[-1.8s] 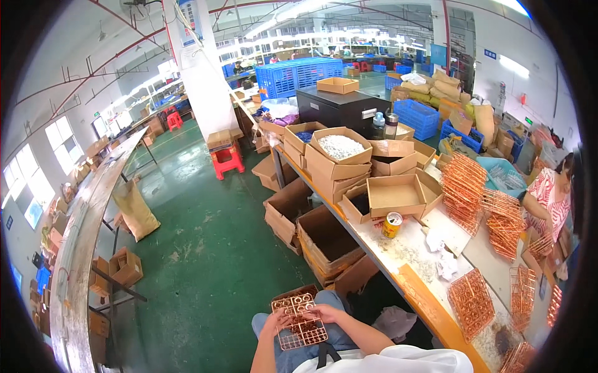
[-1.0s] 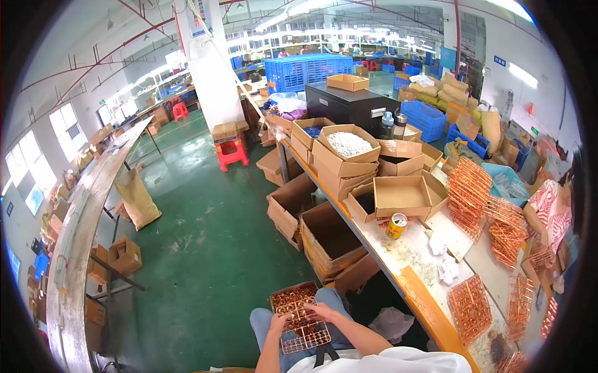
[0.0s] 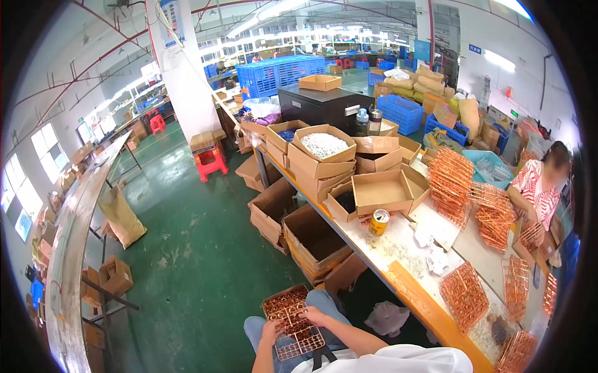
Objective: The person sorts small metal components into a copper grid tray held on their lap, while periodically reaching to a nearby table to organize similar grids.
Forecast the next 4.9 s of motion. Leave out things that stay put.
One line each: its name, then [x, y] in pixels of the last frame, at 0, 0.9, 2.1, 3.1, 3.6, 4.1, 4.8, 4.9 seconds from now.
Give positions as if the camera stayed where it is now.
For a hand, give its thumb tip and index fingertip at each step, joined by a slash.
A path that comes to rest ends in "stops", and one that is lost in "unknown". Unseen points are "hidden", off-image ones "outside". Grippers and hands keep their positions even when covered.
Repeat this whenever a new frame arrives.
stripped copper grid frame: [295, 331] [303, 342] [301, 341] [300, 341] [300, 340] [302, 340] [296, 339] [296, 340]

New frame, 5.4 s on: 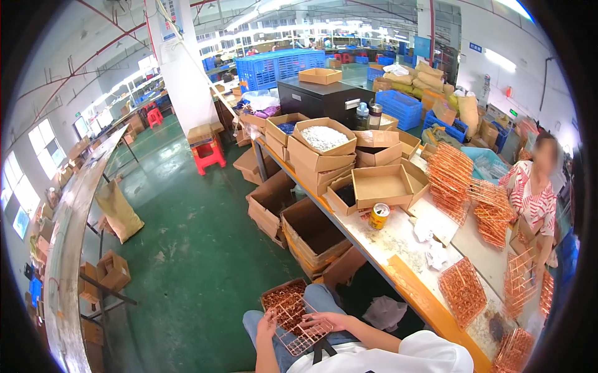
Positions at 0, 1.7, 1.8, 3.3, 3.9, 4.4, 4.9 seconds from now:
stripped copper grid frame: [298, 325] [293, 318] [293, 318] [289, 328] [488, 194] stops
left hand: [268, 313]/[270, 310] [264, 313]/[269, 308] [264, 312]/[269, 308] [244, 314]/[257, 308] [245, 327]/[250, 327] [212, 317]/[208, 307] [379, 346]/[388, 341]
right hand: [313, 317]/[303, 318] [315, 321]/[307, 319] [315, 321]/[307, 319] [335, 331]/[325, 326] [495, 198]/[499, 199] [464, 289]/[476, 278] [478, 291]/[490, 278]

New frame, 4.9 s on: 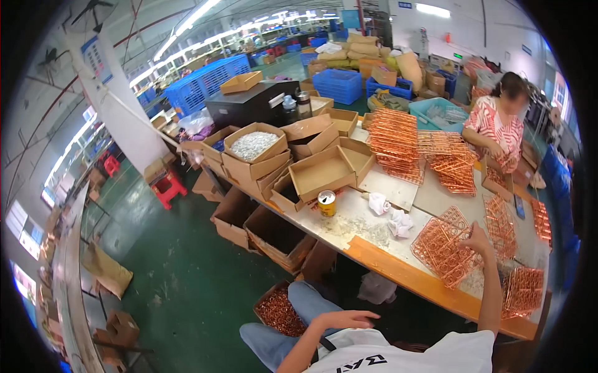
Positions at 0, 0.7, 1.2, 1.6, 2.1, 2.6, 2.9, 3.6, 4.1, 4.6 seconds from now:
copper grid with rings: [446, 245] [448, 235] [309, 299] [272, 332] [277, 322] [275, 322] [273, 320] stops
copper grid with rings: [443, 252] [450, 237] [311, 301] [272, 333] [277, 324] [277, 324] [274, 322] stops
left hand: [368, 327]/[378, 320] [297, 332]/[292, 325] [300, 306]/[300, 297] [261, 338]/[258, 333] [271, 327]/[248, 321] [271, 325]/[249, 319] [269, 324]/[246, 318] [263, 321]/[243, 316] [263, 325]/[247, 322] [265, 326]/[264, 322]
right hand: [461, 245]/[471, 228] [460, 233]/[463, 228] [325, 297]/[329, 287] [278, 325]/[276, 319] [287, 315]/[292, 293] [288, 314]/[293, 302] [284, 313]/[289, 300] [281, 308]/[280, 307] [279, 310]/[278, 310] [286, 302]/[283, 310]

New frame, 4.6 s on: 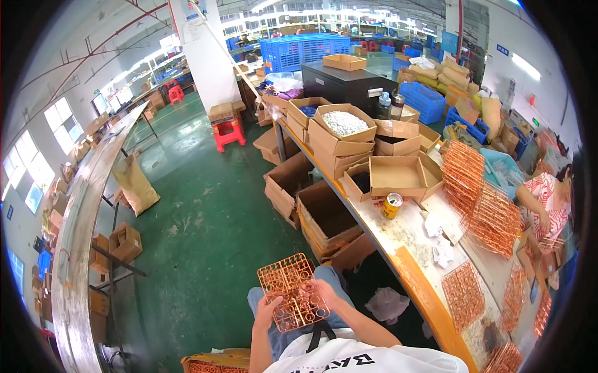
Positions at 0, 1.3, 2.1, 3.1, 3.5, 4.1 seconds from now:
copper grid with rings: [292, 295] [290, 300] [293, 301] [295, 301] [293, 299] [279, 293]
left hand: [280, 298]/[280, 293] [284, 303]/[282, 300] [285, 305]/[286, 303] [277, 301]/[283, 298] [278, 299]/[281, 299] [264, 292]/[269, 296]
right hand: [313, 282]/[307, 289] [304, 287]/[304, 292] [304, 289]/[305, 290] [308, 288]/[305, 289] [309, 286]/[306, 289] [303, 295]/[301, 291]

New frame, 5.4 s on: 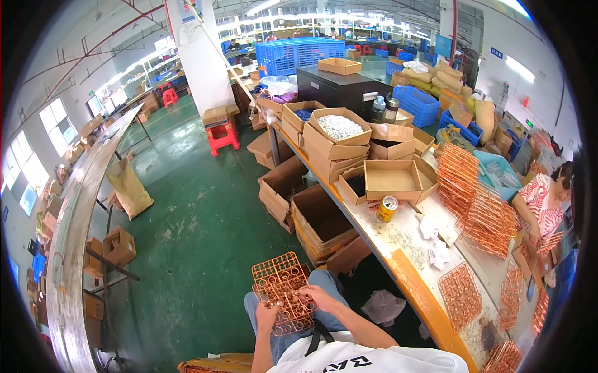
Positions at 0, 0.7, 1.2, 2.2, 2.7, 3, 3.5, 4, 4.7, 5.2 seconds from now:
copper grid with rings: [281, 301] [284, 304] [277, 308] [266, 310] [263, 301] [261, 302] [264, 301] stops
left hand: [280, 304]/[275, 302] [278, 304]/[277, 303] [271, 307]/[269, 306] [267, 307]/[265, 308] [265, 301]/[262, 300] [263, 303]/[258, 301] [267, 297]/[262, 296] stops
right hand: [301, 291]/[301, 295] [296, 299]/[296, 296] [297, 298]/[294, 298] [296, 299]/[297, 301] [294, 299]/[295, 300] [293, 303]/[297, 305] [295, 289]/[295, 286] [297, 290]/[295, 285] [299, 287]/[294, 280] [300, 289]/[295, 285]

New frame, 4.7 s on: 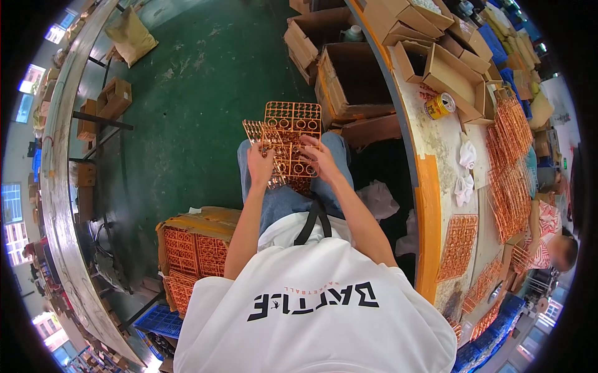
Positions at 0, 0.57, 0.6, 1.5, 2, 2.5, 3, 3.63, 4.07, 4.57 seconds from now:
copper grid with rings: [293, 138] [295, 141] [294, 142] [296, 146] [299, 147] [298, 146] [304, 142] [309, 142] stops
left hand: [272, 150]/[264, 144] [270, 152]/[263, 145] [270, 152]/[263, 145] [270, 154]/[264, 146] [270, 146]/[264, 140] [269, 147]/[261, 133] [269, 145]/[255, 130] [269, 141]/[259, 138] [268, 144]/[263, 143] [273, 141]/[261, 138]
right hand: [309, 147]/[305, 137] [310, 150]/[305, 144] [310, 150]/[305, 144] [306, 156]/[302, 147] [309, 148]/[305, 142] [310, 148]/[305, 145] [315, 149]/[311, 145] [319, 150]/[316, 145] stops

